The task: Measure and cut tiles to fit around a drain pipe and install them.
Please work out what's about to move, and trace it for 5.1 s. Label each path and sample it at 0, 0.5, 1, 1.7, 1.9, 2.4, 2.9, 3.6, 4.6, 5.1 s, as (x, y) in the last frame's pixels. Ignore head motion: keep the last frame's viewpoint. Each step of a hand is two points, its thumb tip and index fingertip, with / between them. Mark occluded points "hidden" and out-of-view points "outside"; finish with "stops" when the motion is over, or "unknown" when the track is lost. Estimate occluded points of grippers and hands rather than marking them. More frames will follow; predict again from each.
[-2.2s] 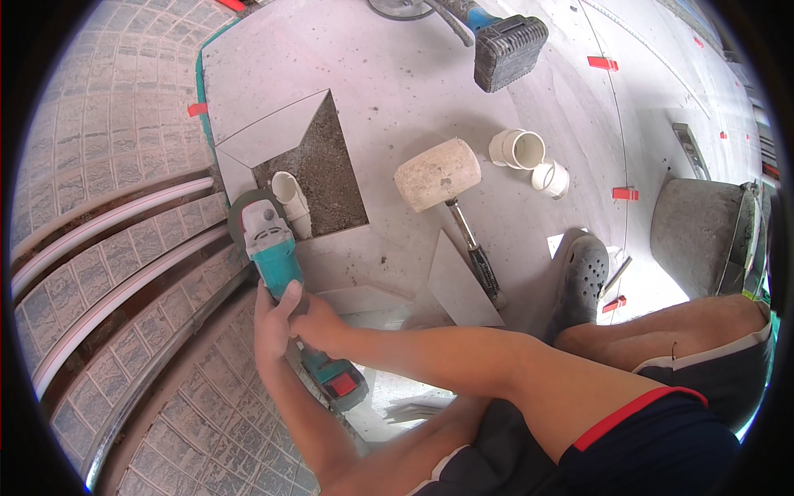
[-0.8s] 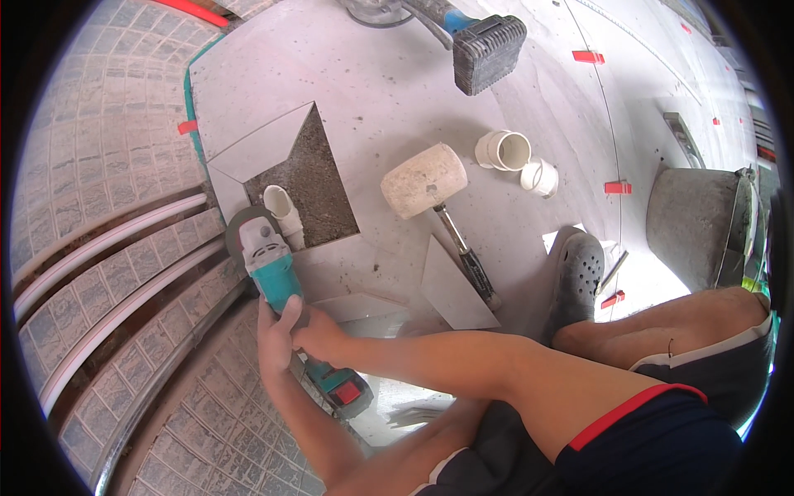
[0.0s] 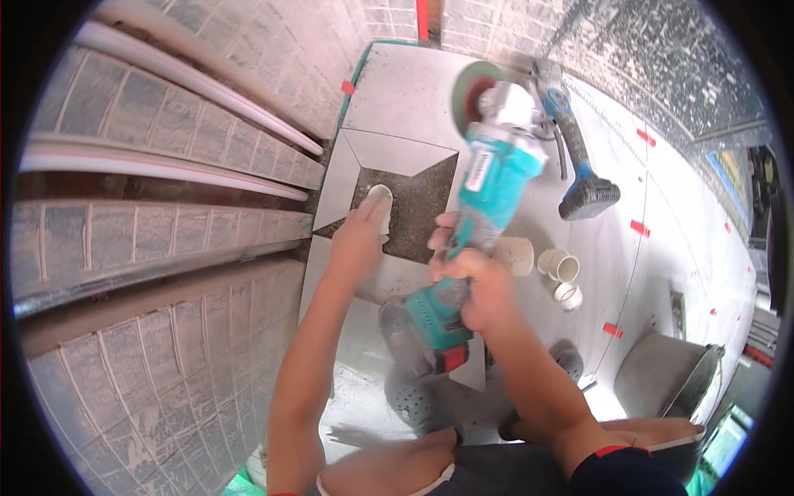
teal cordless angle grinder: (478, 223) (477, 233) (424, 331) (393, 326) (386, 329) (403, 304) (370, 302) (379, 259) stops
white PVC pipe offcut: hidden (424, 327) hidden hidden hidden hidden hidden (453, 350) stops
left hand: (377, 235)/(378, 204) (404, 348)/(402, 320) (421, 382)/(430, 366) (377, 334)/(418, 333) (370, 332)/(412, 338) (389, 317)/(422, 321) (347, 301)/(372, 298) (385, 241)/(384, 251) stops
right hand: (449, 268)/(436, 228) (455, 277)/(447, 252) (420, 355)/(425, 352) (383, 353)/(392, 341) (387, 362)/(393, 349) (402, 333)/(417, 319) (362, 342)/(370, 338) (362, 272)/(361, 264) (364, 263)/(359, 262) (367, 269)/(365, 265)

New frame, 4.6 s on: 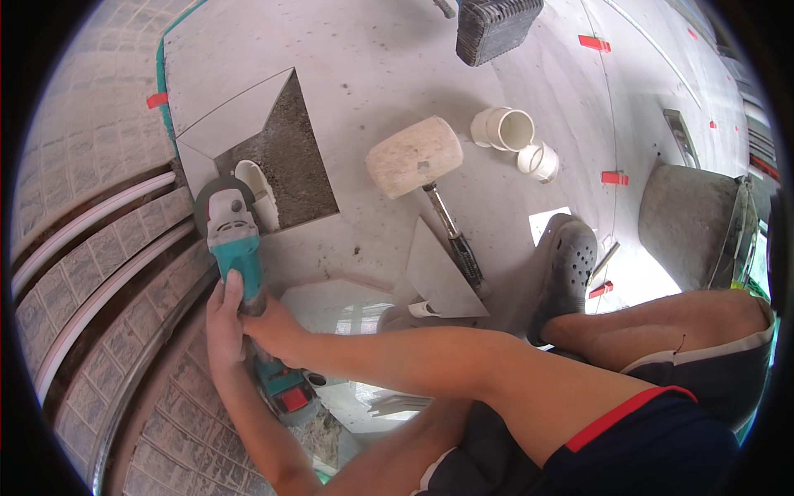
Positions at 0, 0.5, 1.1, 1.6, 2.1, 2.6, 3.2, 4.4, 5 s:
teal cordless angle grinder: (246, 285) (251, 285) (257, 286) (259, 288) (260, 286) (244, 293) (229, 426) (235, 416) (236, 412)
left hand: (229, 272)/(247, 271) (235, 273)/(253, 272) (240, 275)/(257, 274) (243, 276)/(263, 277) (245, 275)/(264, 277) (225, 286)/(240, 280) (207, 428)/(235, 407) (224, 410)/(243, 404) (225, 399)/(241, 395)
right hand: (231, 312)/(237, 301) (238, 316)/(250, 296) (244, 319)/(255, 296) (245, 320)/(255, 298) (246, 321)/(255, 302) (230, 335)/(237, 312) (233, 451)/(271, 436) (208, 411)/(254, 435) (209, 411)/(250, 434)

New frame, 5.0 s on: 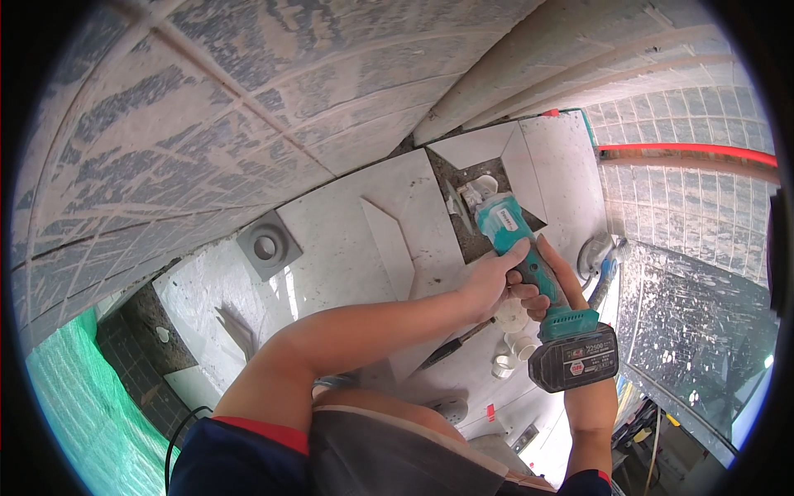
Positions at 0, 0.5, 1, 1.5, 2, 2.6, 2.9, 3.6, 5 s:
teal cordless angle grinder: (525, 257) (525, 254) (524, 252) (528, 254) (625, 333) (638, 377) (630, 371) (557, 304) (530, 266)
left hand: (521, 239)/(523, 257) (521, 238)/(524, 257) (522, 236)/(524, 257) (522, 236)/(525, 256) (514, 279)/(512, 278) (507, 203)/(512, 201) (516, 204)/(517, 202) (560, 308)/(555, 324) (529, 256)/(534, 272)
right hand: (541, 236)/(521, 277) (542, 235)/(516, 260) (542, 235)/(516, 261) (543, 235)/(520, 269) (654, 321)/(608, 353) (655, 379)/(624, 387) (639, 371)/(612, 378) (549, 318)/(545, 318) (518, 273)/(519, 287)

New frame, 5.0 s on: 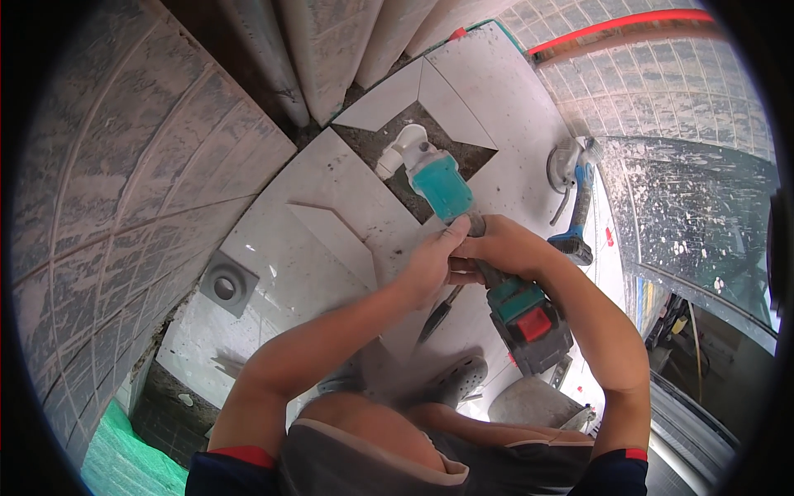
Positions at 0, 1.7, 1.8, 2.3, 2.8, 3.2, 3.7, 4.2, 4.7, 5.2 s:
teal cordless angle grinder: (469, 229) (615, 288) (614, 308) (614, 315) (615, 314) (638, 305) (637, 310) (636, 324) (608, 316) (585, 310)
left hand: (463, 220)/(482, 231) (412, 155)/(413, 150) (428, 155)/(427, 150) (450, 180)/(451, 176) (456, 176)/(455, 168) (459, 164)/(449, 163) (456, 162)/(443, 159) (467, 170)/(459, 157) (485, 186)/(485, 171) (492, 138)/(486, 153)
right hand: (452, 246)/(464, 258) (608, 311)/(608, 294) (612, 333)/(612, 315) (623, 334)/(624, 319) (624, 327)/(625, 314) (639, 306)/(635, 290) (645, 312)/(639, 296) (646, 330)/(640, 313) (631, 315)/(626, 307) (600, 315)/(595, 305)

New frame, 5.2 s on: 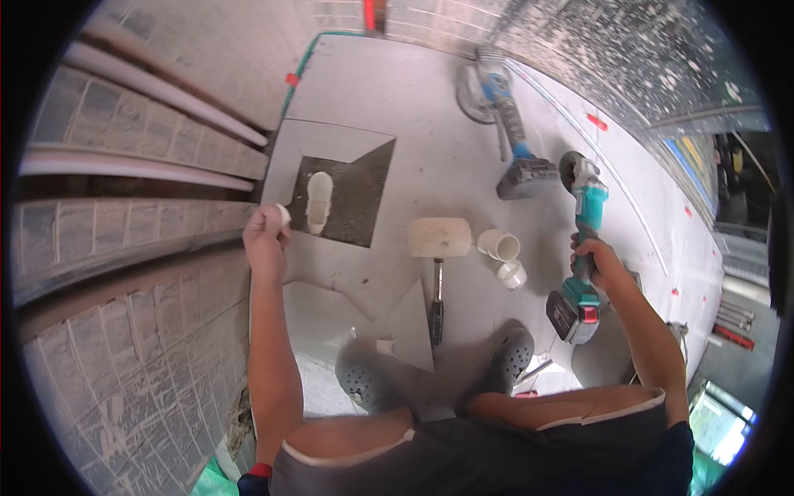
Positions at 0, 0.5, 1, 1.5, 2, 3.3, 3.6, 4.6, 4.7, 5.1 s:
teal cordless angle grinder: (586, 238) (572, 236) (572, 236) (562, 232) stops
white rubber mallet: (439, 249) (439, 249) (439, 249) (439, 249) (439, 249) (441, 182) (391, 167) (383, 170) (376, 170) (370, 186)
trapezoid cut tile piece: (323, 305) (323, 305) (304, 291) (317, 230) (322, 234) (308, 236) stops
white PVC pipe offcut: (282, 216) (360, 354) (368, 339) stops
left hand: (272, 209)/(282, 219) (334, 354)/(338, 346) (298, 308)/(312, 282) (290, 238)/(305, 218) (299, 243)/(312, 218) (277, 249)/(275, 230) stops
right hand: (580, 248)/(574, 235) (561, 251)/(554, 237) (566, 250)/(562, 238) (588, 261)/(595, 241) (583, 262)/(589, 242) (355, 256)/(357, 248) (295, 232)/(291, 225) (304, 246)/(284, 223) (297, 249)/(278, 229) (295, 256)/(280, 231)

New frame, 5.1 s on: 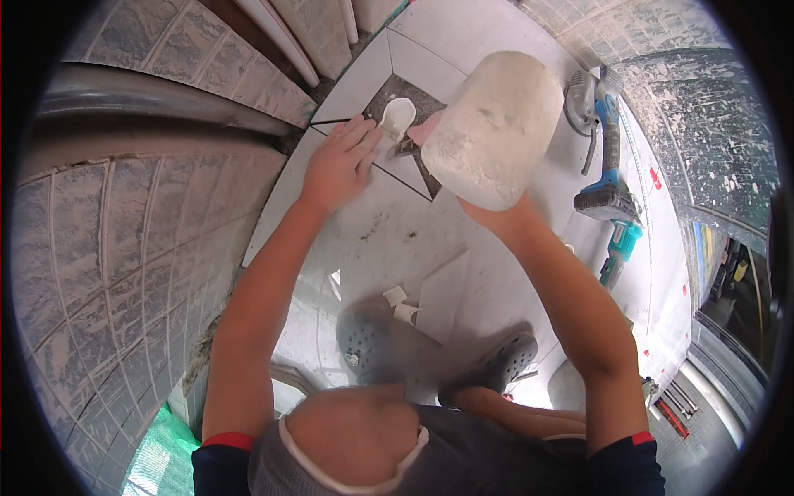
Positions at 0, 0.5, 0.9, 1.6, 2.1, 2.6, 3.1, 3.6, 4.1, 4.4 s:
white rubber mallet: (488, 131) (535, 113) (471, 102) (456, 112) (441, 122) (580, 117) (518, 166) (501, 197) (513, 194) (513, 194)
trapezoid cut tile piece: (386, 159) (368, 146) stops
square gray floor drain: (253, 296) (253, 296) (253, 296) (253, 296) (253, 296) (253, 296) (253, 296) (253, 296) (253, 296) (271, 277)
left hand: (369, 152)/(376, 131) (396, 199)/(398, 167) (417, 181)/(416, 147) (408, 172)/(414, 152) (400, 180)/(402, 160) (402, 188)/(397, 149) (392, 168)/(389, 133) (373, 242)/(372, 236) (287, 316)/(263, 309) (307, 281)/(296, 286)
right hand: (427, 169)/(430, 127) (464, 117)/(455, 106) (406, 128)/(405, 108) (382, 143)/(376, 111) (382, 153)/(378, 129) (516, 109)/(510, 102) (523, 197)/(518, 199) (502, 223)/(505, 220) (508, 235)/(521, 238) (448, 259)/(450, 252)

